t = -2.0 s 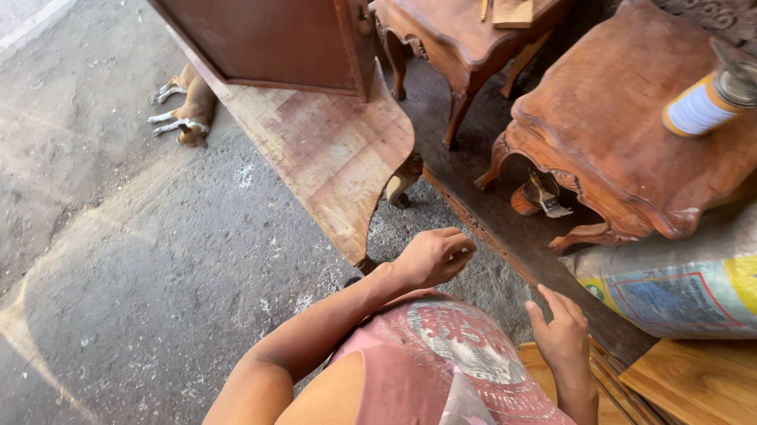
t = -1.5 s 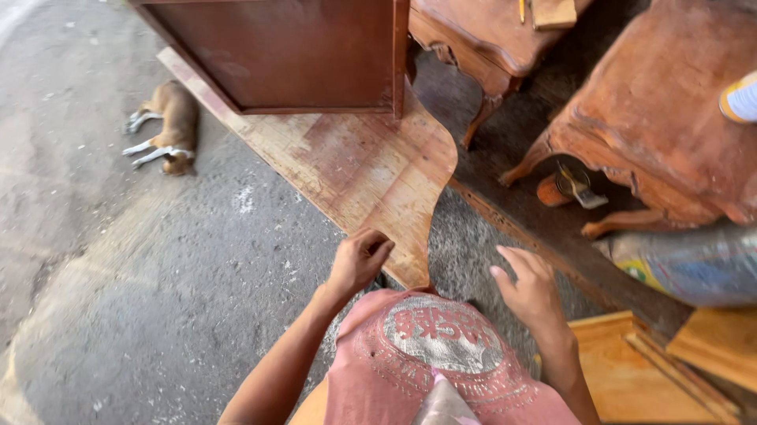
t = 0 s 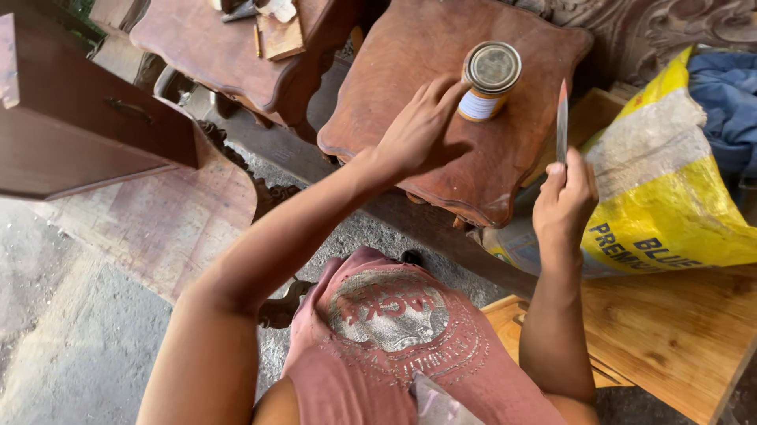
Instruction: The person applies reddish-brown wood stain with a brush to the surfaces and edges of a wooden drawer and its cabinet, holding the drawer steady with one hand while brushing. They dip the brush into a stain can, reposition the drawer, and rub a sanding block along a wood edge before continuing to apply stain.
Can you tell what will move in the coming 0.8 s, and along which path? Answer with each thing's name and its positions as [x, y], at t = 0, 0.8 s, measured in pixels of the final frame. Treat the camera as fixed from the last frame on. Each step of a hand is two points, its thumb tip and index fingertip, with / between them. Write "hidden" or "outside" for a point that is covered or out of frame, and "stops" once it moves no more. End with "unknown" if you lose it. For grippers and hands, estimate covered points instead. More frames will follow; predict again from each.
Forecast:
round metal can lid: [492, 66] [483, 128]
small metal knife: [562, 132] [568, 179]
left hand: [465, 148]/[469, 79] [487, 171]/[487, 103]
right hand: [556, 165]/[560, 151] [590, 201]/[586, 188]

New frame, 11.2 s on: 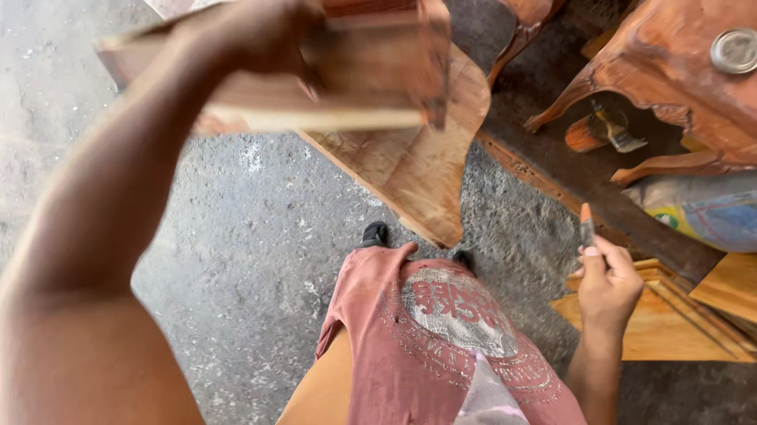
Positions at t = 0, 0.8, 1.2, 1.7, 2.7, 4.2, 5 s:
reddish-brown wooden drawer: hidden [332, 117] [332, 113] [365, 102] [360, 121] [351, 91] [349, 97]
small metal knife: [587, 234] [505, 223] [482, 205] [488, 207] [491, 227] [464, 217] [451, 204]
right hand: [590, 250]/[588, 238] [509, 238]/[509, 228] [487, 219]/[488, 208] [494, 224]/[492, 215] [493, 244]/[495, 236] [473, 228]/[470, 213] [459, 215]/[451, 195]

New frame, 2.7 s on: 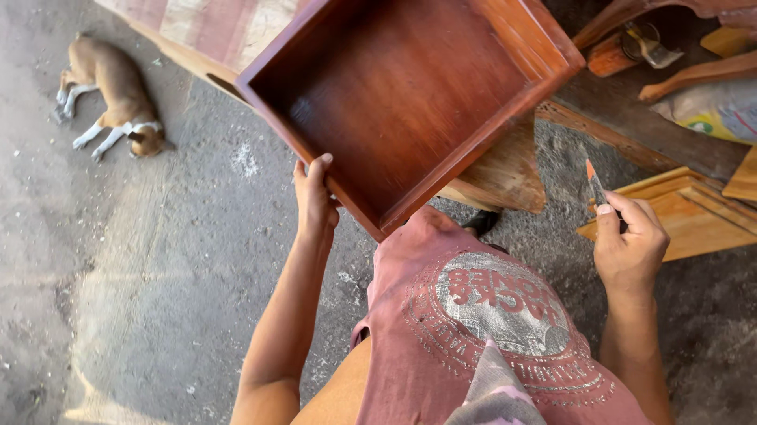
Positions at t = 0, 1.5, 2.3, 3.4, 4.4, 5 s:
reddish-brown wooden drawer: [408, 100] [448, 68] [421, 61] stops
small metal knife: [597, 189] [561, 183] [552, 174] [549, 170] [568, 172] [564, 170]
left hand: [326, 155]/[314, 149] [425, 115]/[419, 88] [451, 132]/[441, 100] [458, 138]/[446, 109] stops
right hand: [606, 207]/[605, 197] [574, 193]/[569, 178] [562, 184]/[553, 165] [554, 179]/[542, 163] [562, 177]/[552, 161] [558, 178]/[546, 166]

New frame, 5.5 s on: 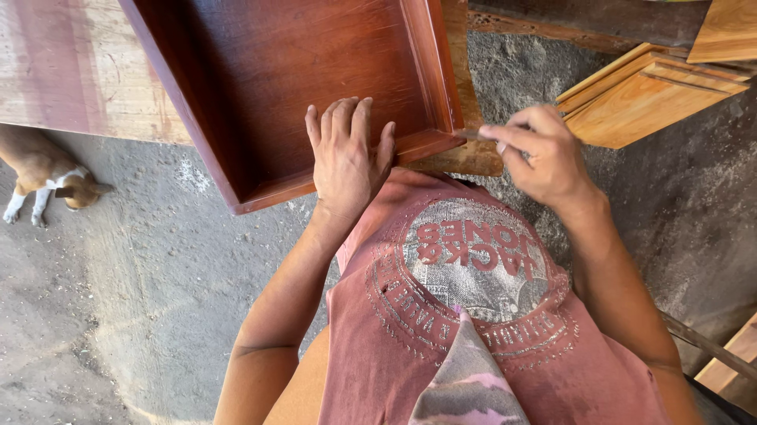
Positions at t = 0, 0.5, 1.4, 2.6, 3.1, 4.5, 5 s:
reddish-brown wooden drawer: [298, 73] [296, 67] [293, 35] [259, 17] outside stops
small metal knife: [499, 135] [486, 136] [489, 131] [532, 157] [659, 205] outside outside
left hand: [390, 128]/[366, 99] [389, 127]/[365, 99] [395, 121]/[371, 93] [365, 103]/[338, 86] [495, 130]/[493, 124] outside outside
right hand: [503, 142]/[487, 133] [498, 141]/[481, 132] [502, 139]/[493, 123] [543, 165]/[537, 149] [656, 203]/[658, 189] outside outside

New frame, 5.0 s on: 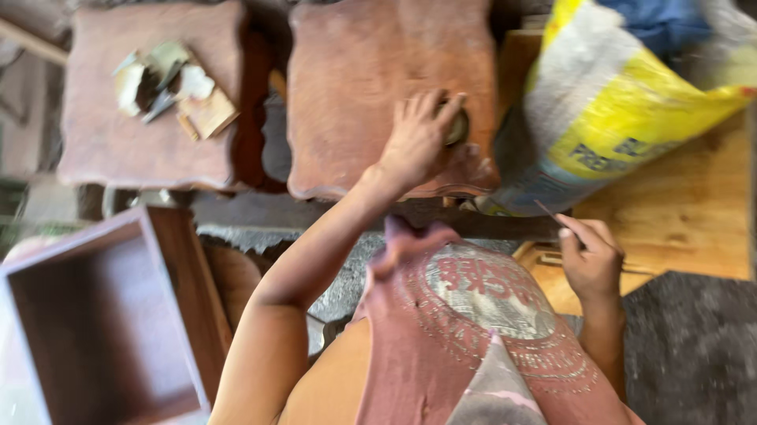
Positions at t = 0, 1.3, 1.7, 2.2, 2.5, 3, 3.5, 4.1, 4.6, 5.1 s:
reddish-brown wooden drawer: [112, 325] [112, 325] [112, 325] [112, 325] [112, 325] [112, 325] [112, 325] [112, 325] [136, 326] [178, 305]
yellow and white tin can: [451, 130] [447, 127] [452, 134] [418, 142] [421, 113] [414, 125] [414, 125] hidden hidden hidden
round metal can lid: [452, 124] [449, 122] [452, 130] [431, 129] [433, 93] [421, 98] hidden hidden hidden hidden
small metal knife: [558, 218] [535, 149] [496, 149] [422, 105] [418, 65] hidden hidden hidden hidden hidden
left hand: [465, 151]/[461, 94] [471, 155]/[465, 101] [473, 157]/[468, 101] [426, 188]/[372, 123] [372, 194]/[345, 163] [335, 277]/[333, 285] [346, 385]/[342, 389] outside outside [48, 405]/[38, 393]
right hand: [565, 230]/[562, 216] [553, 160]/[541, 140] [521, 161]/[502, 149] [439, 150]/[437, 102] [429, 129]/[431, 71] [459, 251]/[462, 222] [436, 356]/[430, 332] [309, 376]/[300, 354] [183, 409]/[182, 382] [198, 400]/[209, 381]

